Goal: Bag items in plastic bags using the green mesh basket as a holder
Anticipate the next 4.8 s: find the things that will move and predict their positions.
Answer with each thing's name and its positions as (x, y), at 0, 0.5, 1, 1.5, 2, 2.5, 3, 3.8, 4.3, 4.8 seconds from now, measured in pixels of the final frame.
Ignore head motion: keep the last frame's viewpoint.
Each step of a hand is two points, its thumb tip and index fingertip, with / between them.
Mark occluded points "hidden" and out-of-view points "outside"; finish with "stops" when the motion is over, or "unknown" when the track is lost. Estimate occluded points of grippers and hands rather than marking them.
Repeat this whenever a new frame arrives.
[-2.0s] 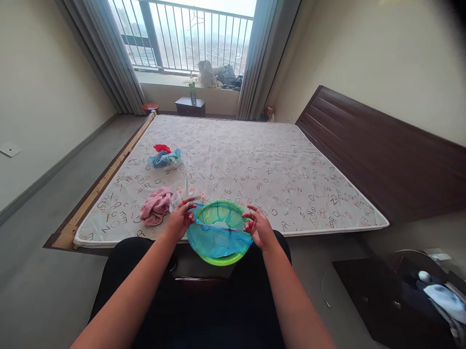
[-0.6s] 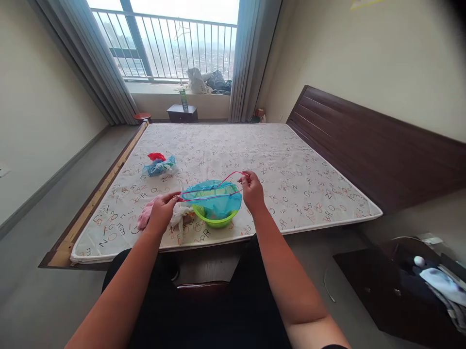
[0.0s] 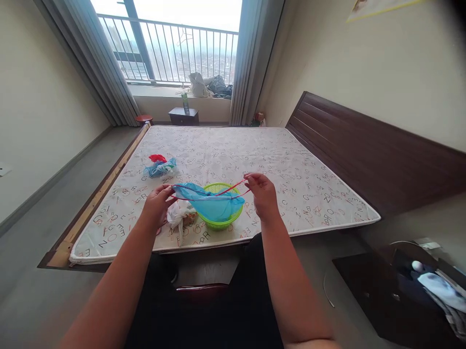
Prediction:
blue plastic bag with red drawstring: (213, 204) (216, 204) (218, 208) (216, 209) (211, 217) stops
left hand: (173, 187)/(172, 188) (190, 195)/(193, 190) (172, 205)/(170, 203) (157, 195)/(163, 198) (188, 199)/(199, 207) (219, 231)/(217, 239) (216, 236)/(218, 233) (209, 228)/(213, 229) (206, 224)/(205, 224) (207, 239)/(210, 240)
right hand: (251, 176)/(249, 177) (197, 215)/(196, 199) (238, 188)/(235, 190) (262, 185)/(255, 190) (222, 207)/(220, 193) (212, 221)/(211, 225) (216, 213)/(217, 205) (221, 222)/(220, 226) (202, 243)/(200, 243) (206, 231)/(201, 228)

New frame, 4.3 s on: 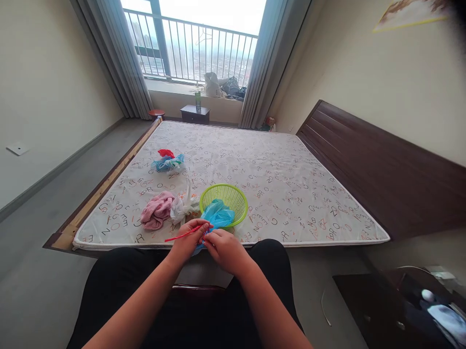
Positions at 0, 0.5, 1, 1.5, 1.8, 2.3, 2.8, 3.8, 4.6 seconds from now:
left hand: (211, 224)/(210, 224) (210, 239)/(213, 240) (209, 234)/(217, 229) (209, 229)/(214, 226) (206, 227)/(211, 225) (201, 223)/(204, 221) (194, 217)/(196, 217) (182, 215)/(184, 219) (211, 231)/(209, 222)
right hand: (205, 243)/(203, 243) (211, 232)/(205, 228) (212, 220)/(207, 223) (221, 217)/(224, 213) (219, 220)/(220, 217) (230, 215)/(230, 216) (239, 211)/(240, 212) (251, 211)/(251, 215) (235, 219)/(236, 219)

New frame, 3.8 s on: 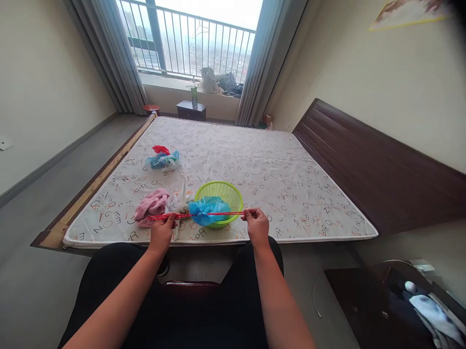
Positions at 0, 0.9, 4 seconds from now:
blue plastic bag with red drawstring: (210, 210) (213, 211) (112, 206)
green mesh basket: (219, 205) (219, 205) (208, 221)
pink towel: (151, 207) (151, 207) (178, 198)
left hand: (177, 213)/(178, 216) (206, 228)/(204, 219) (178, 213)/(176, 209)
right hand: (245, 208)/(246, 212) (230, 216)/(231, 216) (224, 234)/(228, 226)

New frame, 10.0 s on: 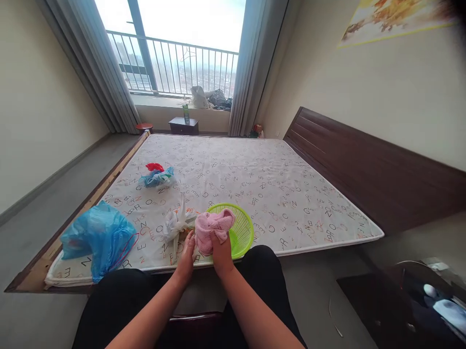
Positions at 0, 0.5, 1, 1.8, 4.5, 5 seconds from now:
pink towel: (213, 229) (140, 232) (149, 234) (139, 235) stops
white plastic bag with orange print: (179, 228) (179, 228) (179, 228) (174, 238) (151, 253) (169, 243)
black plastic bag: hidden hidden hidden hidden (6, 348) (44, 302)
left hand: (193, 235)/(194, 229) (137, 231)/(139, 220) (150, 222)/(142, 218) (156, 242)/(162, 236) (45, 312)/(63, 294) unknown
right hand: (211, 231)/(216, 219) (179, 274)/(173, 252) (189, 271)/(185, 268) (186, 254)/(181, 246) (191, 237)/(193, 230) (199, 236)/(199, 229)

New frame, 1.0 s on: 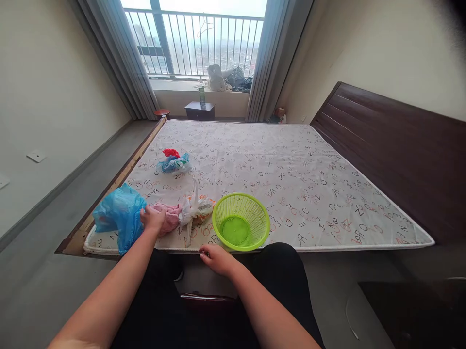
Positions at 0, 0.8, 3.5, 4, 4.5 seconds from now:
white plastic bag with orange print: (196, 210) (186, 224) (166, 236) (183, 227) hidden
black plastic bag: hidden hidden (41, 310) (70, 274) (92, 247)
left hand: (166, 207)/(158, 202) (170, 227)/(176, 221) (77, 279)/(91, 264) unknown
right hand: (202, 257)/(198, 253) (198, 242)/(194, 234) (204, 224)/(206, 217) (212, 223)/(212, 217) unknown

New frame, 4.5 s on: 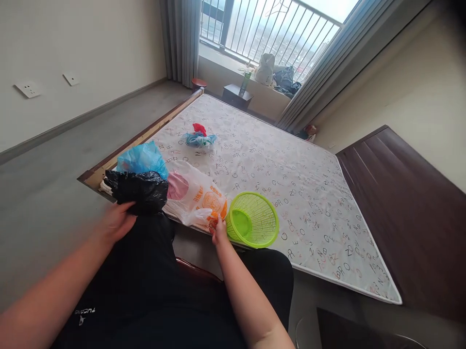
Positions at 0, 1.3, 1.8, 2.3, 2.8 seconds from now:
blue plastic bag with red drawstring: (143, 160) (143, 160) (142, 170) (136, 164) (172, 198)
black plastic bag: (138, 190) (199, 212) (200, 192) stops
left hand: (141, 199)/(137, 184) (202, 220)/(205, 209) (141, 193)/(134, 193) (131, 172)/(130, 175) (194, 223)/(188, 234)

